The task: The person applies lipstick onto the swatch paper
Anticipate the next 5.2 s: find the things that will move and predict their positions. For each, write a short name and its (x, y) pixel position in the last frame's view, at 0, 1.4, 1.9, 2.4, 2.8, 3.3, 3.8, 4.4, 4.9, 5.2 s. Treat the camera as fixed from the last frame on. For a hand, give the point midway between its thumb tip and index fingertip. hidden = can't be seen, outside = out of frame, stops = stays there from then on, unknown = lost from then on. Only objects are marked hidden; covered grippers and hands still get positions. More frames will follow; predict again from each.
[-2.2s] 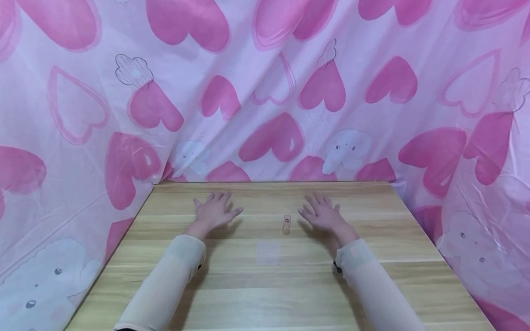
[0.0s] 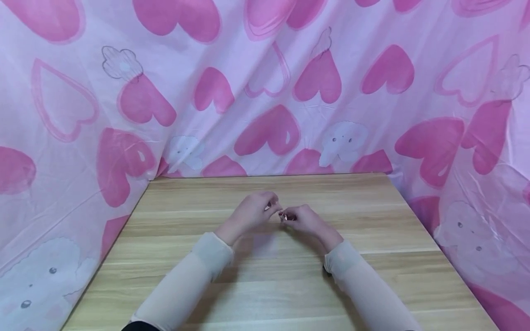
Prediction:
rose-gold lipstick tube: (287, 217) (291, 203) (280, 194) (279, 194) (278, 194) (277, 193) (277, 194) (274, 203) stops
left hand: (279, 206) (273, 197) (279, 189) (276, 187) (275, 188) (275, 186) (276, 187) (278, 193) (277, 193) (267, 193)
right hand: (282, 222) (284, 204) (275, 195) (274, 197) (274, 199) (274, 197) (274, 199) (274, 204) stops

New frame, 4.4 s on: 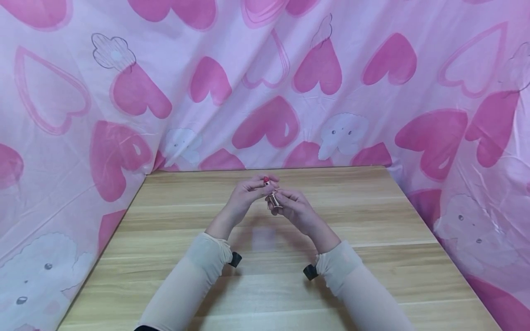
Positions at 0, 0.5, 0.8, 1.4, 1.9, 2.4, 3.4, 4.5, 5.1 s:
rose-gold lipstick tube: (273, 198) (273, 197) (275, 196) (279, 205) (279, 219) (276, 223) (276, 226) (274, 235) (274, 238)
left hand: (277, 188) (276, 188) (266, 188) (253, 228) (256, 236) stops
right hand: (273, 199) (273, 201) (275, 201) (281, 211) (277, 224) (276, 228) (275, 230) (274, 240) (274, 244)

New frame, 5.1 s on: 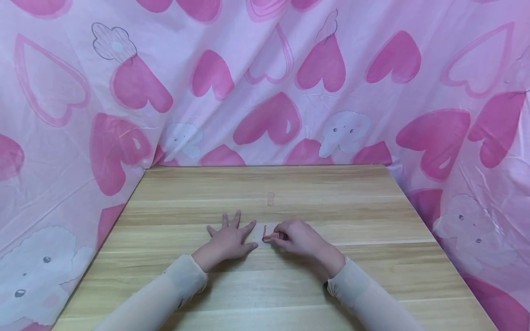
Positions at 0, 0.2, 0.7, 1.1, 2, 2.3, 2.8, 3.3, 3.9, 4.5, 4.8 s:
rose-gold lipstick tube: (275, 235) (274, 234) (275, 219) (273, 203) (272, 204) (271, 200) (270, 193) (270, 200) (270, 200) (271, 196) (273, 192)
right hand: (274, 241) (274, 240) (273, 224) (273, 207) (271, 205) (271, 203) (270, 198) (269, 204) (269, 197) stops

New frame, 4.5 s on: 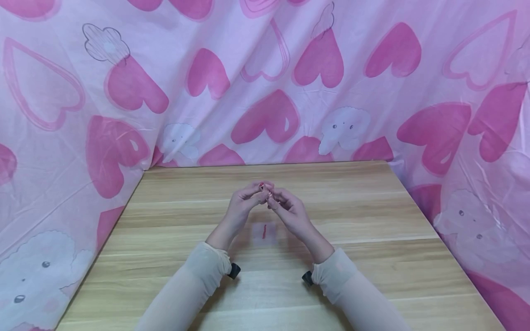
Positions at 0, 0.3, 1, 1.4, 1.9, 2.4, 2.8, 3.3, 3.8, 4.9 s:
rose-gold lipstick tube: (269, 196) (271, 192) (287, 187) (287, 188) (285, 189) (282, 195) (278, 199) (276, 199) (278, 205) (285, 209)
clear lipstick cap: (270, 198) (270, 198) (270, 198) (271, 197) (270, 193) (261, 179) (263, 183) (270, 191) (273, 198) (284, 202)
left hand: (271, 192) (272, 189) (273, 193) (274, 196) (275, 192) (258, 175) (259, 176) (268, 186) (271, 189) (242, 203)
right hand: (268, 198) (270, 196) (285, 191) (285, 192) (284, 193) (283, 199) (279, 203) (276, 203) (276, 206) (281, 210)

